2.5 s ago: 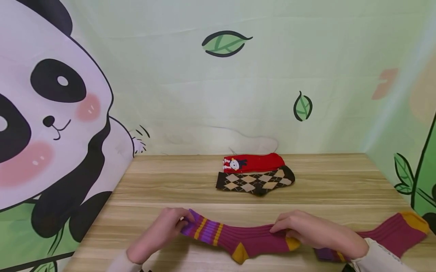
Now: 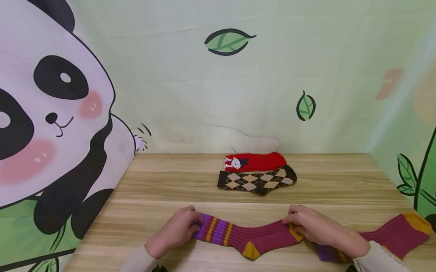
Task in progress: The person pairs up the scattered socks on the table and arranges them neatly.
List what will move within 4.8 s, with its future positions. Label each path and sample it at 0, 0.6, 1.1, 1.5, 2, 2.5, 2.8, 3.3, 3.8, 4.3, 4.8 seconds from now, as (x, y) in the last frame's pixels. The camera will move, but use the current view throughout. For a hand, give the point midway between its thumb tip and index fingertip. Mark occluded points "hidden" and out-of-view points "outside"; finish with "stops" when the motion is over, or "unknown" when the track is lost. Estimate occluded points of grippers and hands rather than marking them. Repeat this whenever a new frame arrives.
left hand: (200, 218) (201, 217) (214, 209) (233, 207) (256, 207) (280, 212) (294, 216) (313, 220) (321, 230) (322, 234) (322, 238)
right hand: (279, 220) (279, 219) (285, 210) (298, 205) (316, 202) (336, 200) (348, 201) (363, 204) (371, 208) (376, 210) (376, 212)

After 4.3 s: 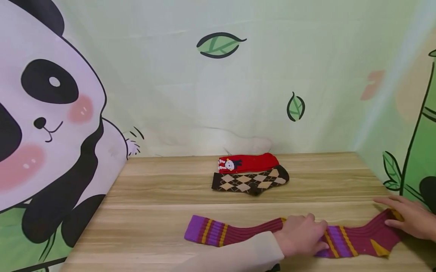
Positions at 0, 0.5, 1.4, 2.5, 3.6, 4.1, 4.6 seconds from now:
magenta sock with purple striped cuff: (362, 240) (362, 240) (359, 236) (360, 238) (360, 245) (347, 237) hidden
left hand: (315, 232) (315, 235) (316, 237) (314, 234) (314, 234) (303, 225) (276, 214)

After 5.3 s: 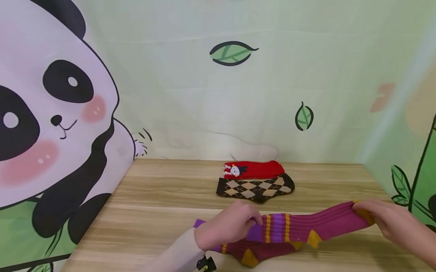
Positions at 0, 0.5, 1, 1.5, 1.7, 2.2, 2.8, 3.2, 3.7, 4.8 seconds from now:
magenta sock with purple striped cuff: (308, 226) (293, 227) (277, 227) (261, 230) (257, 231) (252, 237) (249, 241) stops
left hand: (253, 215) (236, 214) (222, 211) (207, 212) (203, 214) (198, 220) (197, 223) (200, 221) (202, 219) (203, 221)
right hand: (349, 206) (333, 210) (320, 215) (306, 221) (302, 222) (295, 226) (289, 229) (284, 228) stops

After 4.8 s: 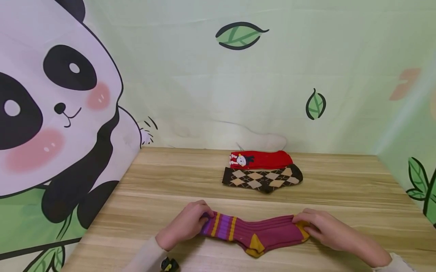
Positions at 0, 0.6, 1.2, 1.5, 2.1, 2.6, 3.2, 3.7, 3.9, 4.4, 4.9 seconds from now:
magenta sock with purple striped cuff: (254, 233) (254, 233) (254, 233) (254, 232) (254, 233) (254, 233) (256, 228) (261, 220) (262, 216) (265, 208) (266, 204)
left hand: (209, 210) (209, 210) (211, 212) (213, 214) (222, 226) (222, 226) (225, 223) (230, 215) (232, 211) (236, 203) (238, 199)
right hand: (288, 218) (289, 218) (287, 218) (282, 216) (272, 226) (274, 231) (278, 227) (281, 219) (283, 214) (286, 206) (286, 201)

